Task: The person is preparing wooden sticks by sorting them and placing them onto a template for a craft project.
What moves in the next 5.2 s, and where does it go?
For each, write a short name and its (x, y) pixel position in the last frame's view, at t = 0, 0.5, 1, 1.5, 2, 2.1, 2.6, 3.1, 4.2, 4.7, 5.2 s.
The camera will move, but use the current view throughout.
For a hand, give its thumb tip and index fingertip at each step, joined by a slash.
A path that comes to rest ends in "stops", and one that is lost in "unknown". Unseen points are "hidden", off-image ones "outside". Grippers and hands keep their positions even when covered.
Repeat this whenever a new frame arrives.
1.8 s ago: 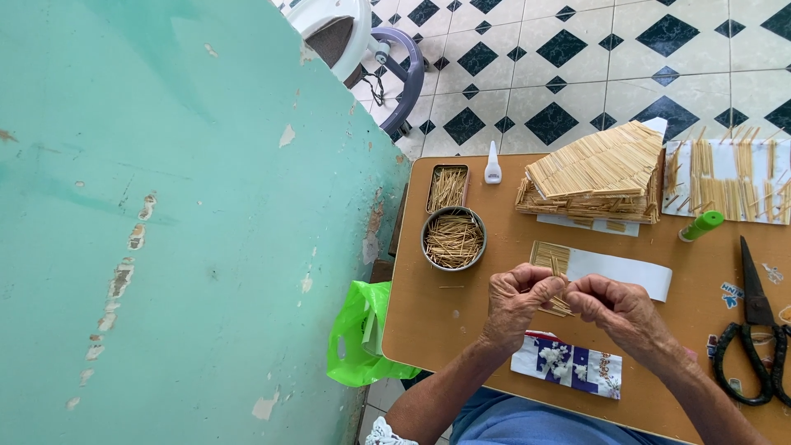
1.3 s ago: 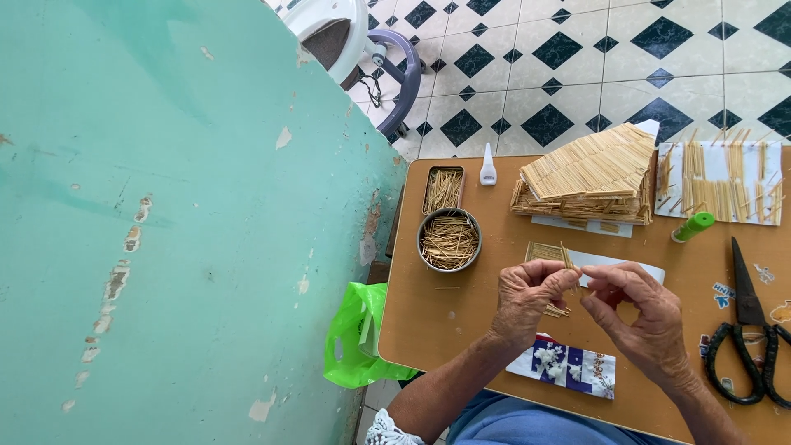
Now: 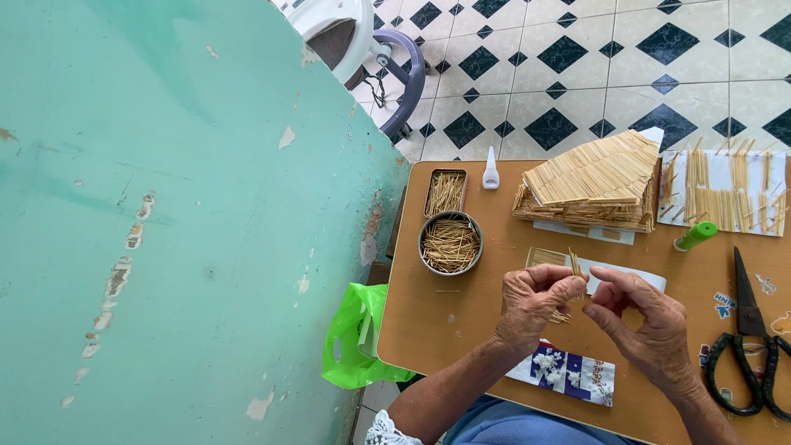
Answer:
small bundle of wooden sticks: (577, 273) (584, 278) (587, 278) (593, 277) (596, 277) (595, 276) (618, 261) (632, 270) (626, 270) (634, 271) (647, 269)
left hand: (581, 281)/(580, 277) (588, 288)/(586, 281) (593, 290)/(592, 285) (598, 288)/(599, 284) (598, 291)/(601, 283) (599, 291)/(599, 281) (625, 276)/(627, 268) (640, 281)/(643, 273) (634, 287)/(632, 278) (640, 286)/(627, 280) (650, 285)/(646, 273)
right hand: (587, 309)/(594, 271) (584, 310)/(593, 282) (587, 309)/(596, 285) (590, 312)/(600, 288) (592, 309)/(602, 287) (592, 308)/(602, 288) (610, 308)/(623, 292) (629, 307)/(639, 291) (646, 290)/(644, 280) (627, 280)/(629, 272) (643, 273)/(650, 270)

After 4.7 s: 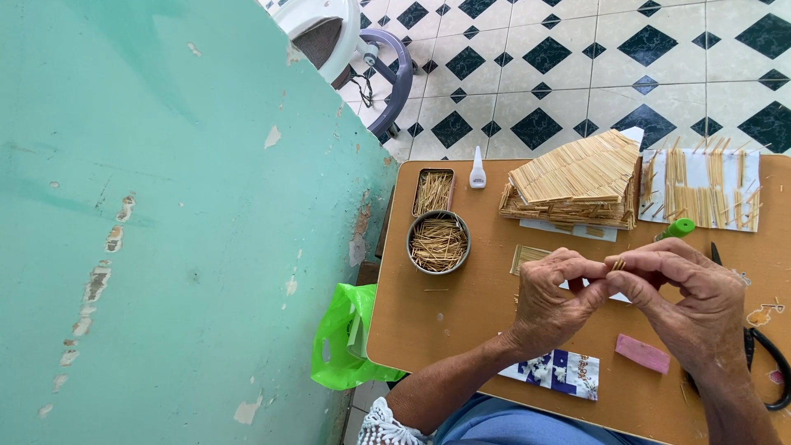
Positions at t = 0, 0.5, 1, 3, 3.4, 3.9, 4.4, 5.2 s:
black scissors: (732, 318) (732, 318) (732, 318) hidden (648, 313) (619, 306) (614, 306) (623, 308)
small bundle of wooden sticks: (617, 266) (629, 264) (645, 264) (637, 227) (640, 268) (612, 273) (603, 277) (614, 280)
left hand: (622, 281)/(610, 275) (632, 280)/(628, 268) (643, 280)/(641, 270) (642, 243)/(637, 231) (644, 286)/(644, 270) (616, 282)/(620, 281) (608, 287)/(610, 282) (618, 288)/(617, 283)
right hand: (609, 275)/(612, 267) (625, 268)/(632, 265) (655, 286)/(663, 251) unknown

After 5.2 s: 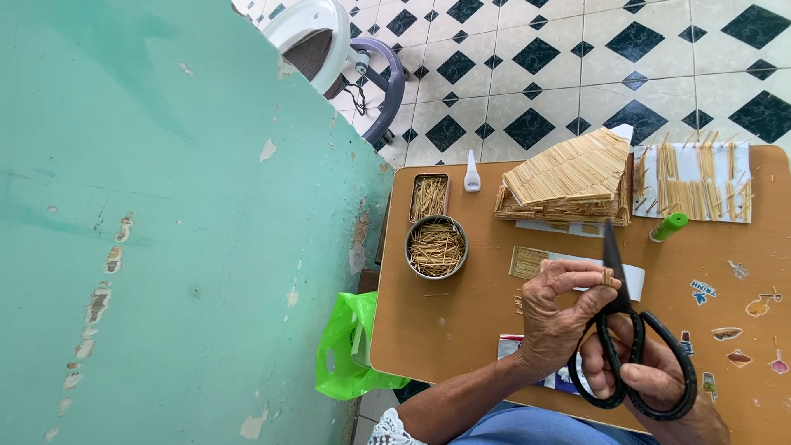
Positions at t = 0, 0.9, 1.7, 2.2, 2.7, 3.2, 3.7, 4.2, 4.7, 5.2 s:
black scissors: (619, 305) (696, 315) (693, 313) (707, 321) (739, 332) (761, 355) (773, 374) (770, 365) (723, 328) (721, 331)
small bundle of wooden sticks: (608, 278) (632, 282) (631, 285) (647, 291) (691, 298) (726, 316) (750, 338) (696, 284) (604, 232) (606, 233)
left hand: (612, 287)/(611, 281) (627, 298)/(634, 288) (625, 302)/(633, 291) (638, 309)/(646, 296) (681, 308)/(689, 301) (716, 323)/(718, 325) (731, 344)/(737, 348) (692, 289)/(695, 285) (604, 243)/(606, 229) (604, 248)/(608, 230)
right hand: (623, 366)/(586, 327) (701, 374)/(679, 299) (700, 372)/(677, 298) (704, 358)/(684, 306) (744, 371)/(720, 323) (755, 394)/(737, 357) (758, 409)/(753, 381) (745, 389)/outside (709, 360)/(749, 323) (716, 366)/(743, 327)

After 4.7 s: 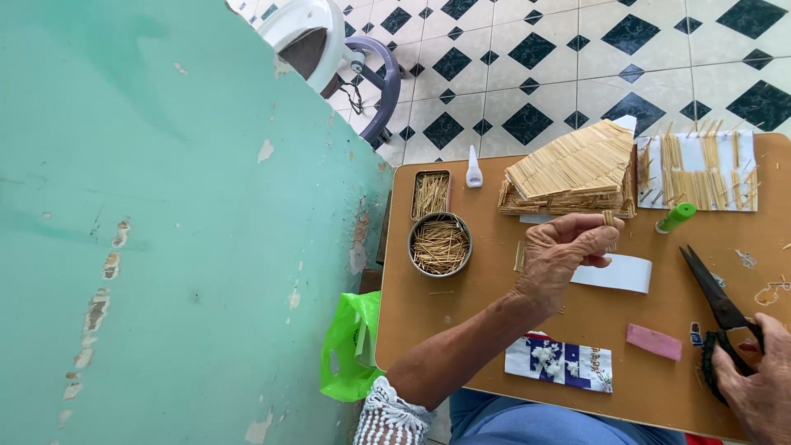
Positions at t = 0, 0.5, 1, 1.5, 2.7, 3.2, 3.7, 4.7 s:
black scissors: (728, 316) (730, 319) (726, 316) (685, 301) stops
small bundle of wooden sticks: (609, 222) (612, 223) (598, 222) (599, 255) (539, 296) (540, 298) (544, 302) hidden
left hand: (609, 234)/(611, 220) (611, 239)/(614, 220) (601, 235)/(607, 221) (600, 267)/(602, 255) (527, 307)/(529, 281) (527, 300)/(530, 285) (535, 296)/(534, 289) (523, 301)/(521, 302)
right hand: (714, 349)/(755, 311) (721, 354)/(748, 315) (719, 357)/(748, 317) (672, 291)/(673, 259) (557, 298)/(555, 289) (552, 308)/(550, 287) (558, 301)/(561, 293) (499, 266)/(497, 262)

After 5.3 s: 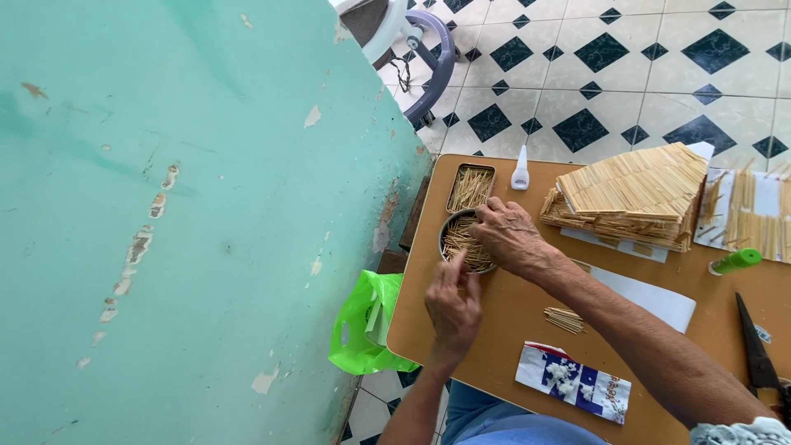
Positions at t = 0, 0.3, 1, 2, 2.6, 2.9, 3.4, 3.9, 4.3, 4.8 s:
left hand: (472, 272)/(472, 255) (464, 237)/(468, 232) (445, 212)/(448, 213) (440, 215)/(440, 215) (447, 217)/(446, 218) (453, 218)/(452, 217) (456, 214)/(455, 216) (460, 214)/(457, 216) (456, 214)/(457, 215) (462, 216)/(461, 217)
right hand: (488, 235)/(481, 237) (485, 235)/(481, 236) (461, 226)/(464, 221) (469, 236)/(472, 233) (464, 230)/(465, 227) (457, 229)/(458, 228) (458, 227)/(460, 227) (458, 227)/(458, 211) (453, 224)/(455, 211) (446, 212)/(448, 205)

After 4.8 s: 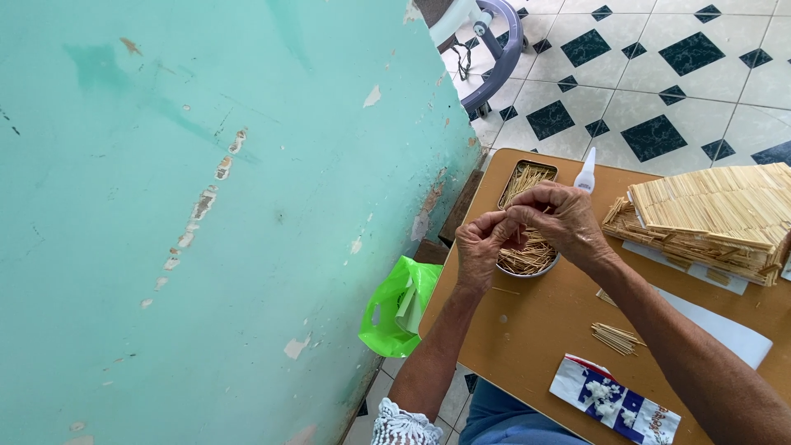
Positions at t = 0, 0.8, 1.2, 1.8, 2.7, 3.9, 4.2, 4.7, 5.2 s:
few thin wooden sticks: (507, 214) (491, 208) (487, 211) (486, 214) (488, 214) (487, 212) (489, 213) (493, 214) (502, 211)
left hand: (520, 215)/(519, 215) (495, 207)/(500, 208) (492, 211)/(497, 211) (493, 216)/(496, 215) (496, 215)/(499, 215) (494, 214)/(498, 214) (494, 215)/(498, 215) (498, 215)/(501, 215) (509, 216)/(509, 215)
right hand: (505, 209)/(509, 201) (525, 230)/(520, 233) (524, 237)/(521, 236) (525, 237)/(527, 237) (530, 221)/(528, 221) (518, 231)/(521, 228) (521, 236)/(524, 232) (513, 226)/(513, 223) (504, 215)/(504, 211)

